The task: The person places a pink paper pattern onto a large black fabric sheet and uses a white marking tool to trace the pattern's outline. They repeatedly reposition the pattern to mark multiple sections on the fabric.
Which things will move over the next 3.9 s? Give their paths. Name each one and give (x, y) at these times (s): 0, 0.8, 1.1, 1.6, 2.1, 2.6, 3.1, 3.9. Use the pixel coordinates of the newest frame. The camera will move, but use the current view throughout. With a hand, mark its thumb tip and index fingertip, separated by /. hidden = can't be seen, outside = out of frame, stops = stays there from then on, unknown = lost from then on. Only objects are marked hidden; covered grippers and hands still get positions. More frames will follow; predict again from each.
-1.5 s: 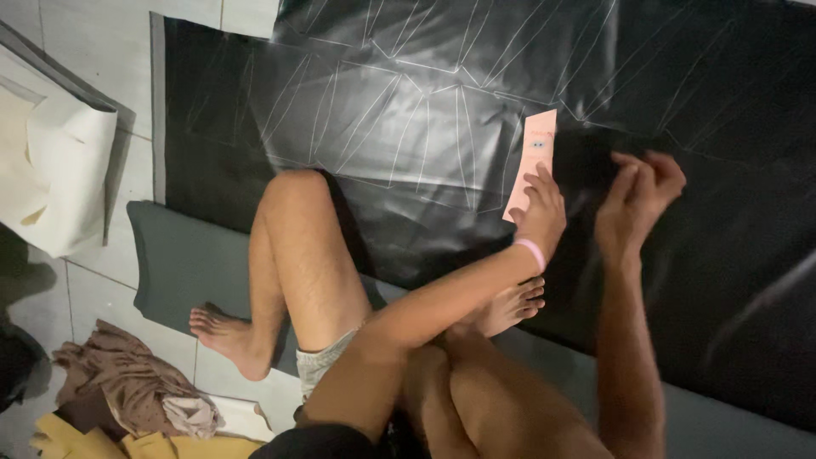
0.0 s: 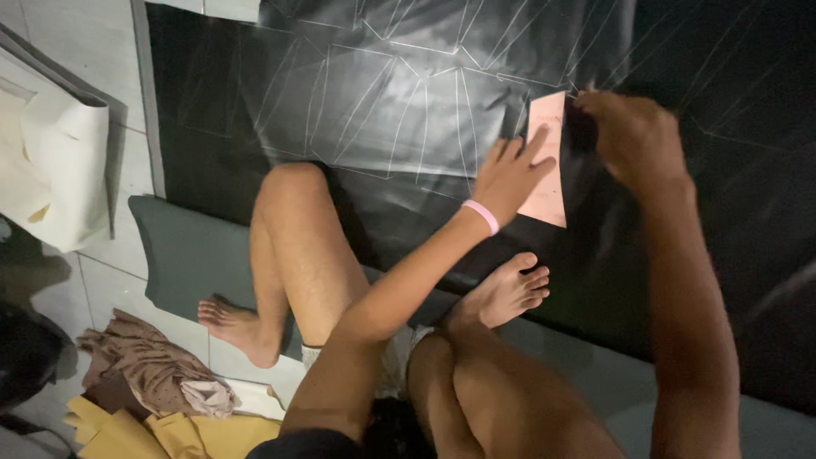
pink paper pattern: (544, 159) (543, 159) (543, 160) (542, 161) (542, 162) (541, 161) (542, 162) (607, 178)
thin white marking pen: (575, 97) (554, 225) (565, 200) (551, 173) (549, 170) (556, 136) (581, 147) hidden
left hand: (527, 176)/(545, 164) (511, 196)/(539, 175) (509, 200)/(543, 146) (512, 204)/(541, 134) (512, 206)/(542, 126) (511, 205)/(542, 124) (512, 198)/(559, 142) (574, 207)/(568, 156)
right hand: (606, 115)/(589, 111) (576, 242)/(564, 231) (589, 218)/(579, 209) (574, 187)/(564, 179) (572, 179)/(562, 173) (586, 150)/(574, 144) (621, 152)/(605, 149) (612, 228)/(644, 190)

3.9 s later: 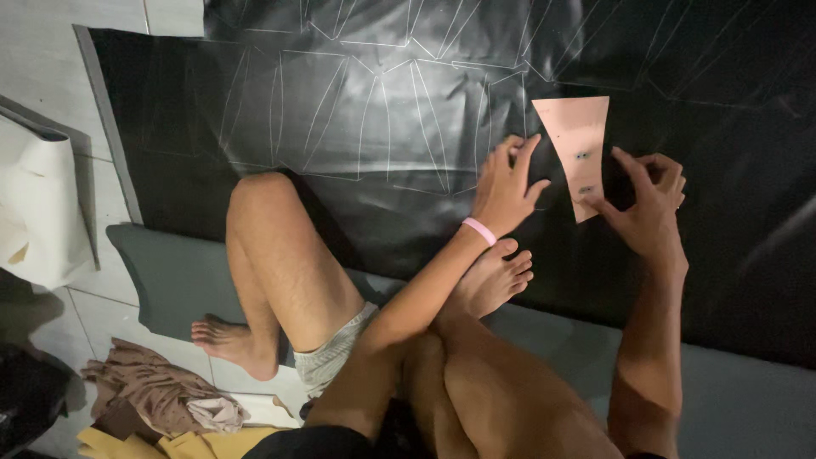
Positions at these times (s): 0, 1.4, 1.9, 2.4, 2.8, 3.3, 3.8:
pink paper pattern: (578, 150) (563, 140) stops
left hand: (548, 184)/(535, 133) (554, 201)/(537, 117) (551, 199)/(538, 117) (564, 201)/(576, 180) (590, 223)/(596, 199) (573, 185)/(579, 164) (581, 165)/(577, 143)
right hand: (588, 201)/(616, 159) (561, 206)/(587, 162) (561, 203)/(587, 160) (603, 175)/(598, 164) (569, 217)/(552, 205) (552, 90)/(548, 79) (646, 109)/(631, 108)

